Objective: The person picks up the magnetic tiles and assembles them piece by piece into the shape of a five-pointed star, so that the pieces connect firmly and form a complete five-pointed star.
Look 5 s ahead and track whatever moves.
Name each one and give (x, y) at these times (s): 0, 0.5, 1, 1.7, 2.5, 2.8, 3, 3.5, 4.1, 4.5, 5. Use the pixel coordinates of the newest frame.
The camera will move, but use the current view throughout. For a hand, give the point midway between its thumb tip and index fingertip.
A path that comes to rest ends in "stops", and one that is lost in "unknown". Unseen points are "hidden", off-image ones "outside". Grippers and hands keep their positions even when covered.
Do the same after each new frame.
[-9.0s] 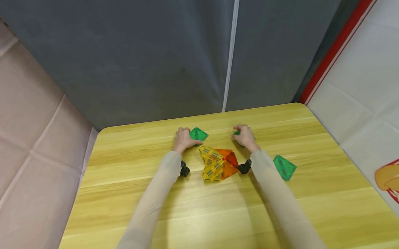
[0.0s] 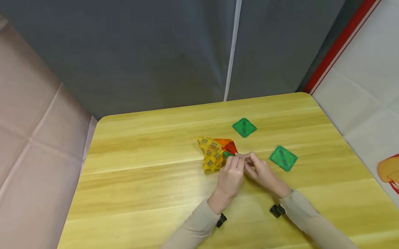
yellow magnetic tile pair: (207, 144) (207, 144) (207, 144) (207, 144) (202, 143) (201, 143) (199, 141) (195, 134) stops
red, orange and yellow tile assembly: (221, 149) (221, 149) (221, 149) (221, 149) (222, 139) (222, 138) (221, 139) (215, 142) (209, 142) (203, 143) (203, 143)
green magnetic tile pair: (231, 156) (230, 154) (231, 152) (233, 152) (237, 152) (236, 153) (233, 154) (216, 158) (204, 159) (203, 155) (203, 155)
left hand: (241, 159) (241, 163) (243, 159) (237, 159) (233, 153) (230, 152) (227, 153) (213, 154) (202, 152) (192, 146) (188, 147)
right hand: (243, 161) (242, 165) (244, 161) (242, 160) (242, 151) (240, 152) (237, 154) (221, 160) (209, 160) (213, 149) (214, 146)

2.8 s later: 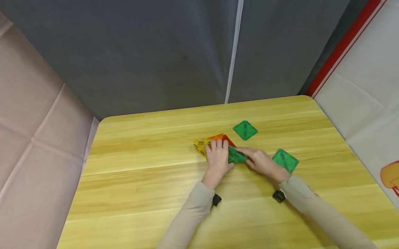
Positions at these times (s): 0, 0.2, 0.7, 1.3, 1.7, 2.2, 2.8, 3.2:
yellow magnetic tile pair: (201, 145) (199, 143) (195, 136) (195, 132) (195, 132) (195, 133) (202, 128) (205, 128)
red, orange and yellow tile assembly: (222, 140) (221, 141) (215, 144) (209, 144) (203, 145) (203, 145) (199, 144) (199, 142)
green magnetic tile pair: (236, 156) (233, 157) (216, 160) (204, 161) (203, 158) (203, 157) (189, 151) (185, 147)
left hand: (231, 155) (227, 155) (213, 156) (201, 154) (192, 148) (188, 149) (180, 134) (182, 128)
right hand: (241, 154) (238, 157) (222, 163) (208, 162) (213, 151) (214, 148) (211, 152) (209, 154)

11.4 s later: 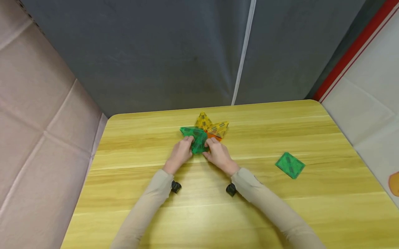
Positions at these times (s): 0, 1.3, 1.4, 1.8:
left hand: (191, 146) (190, 140) (190, 139) (207, 137)
right hand: (204, 151) (206, 150) (211, 150) (249, 149)

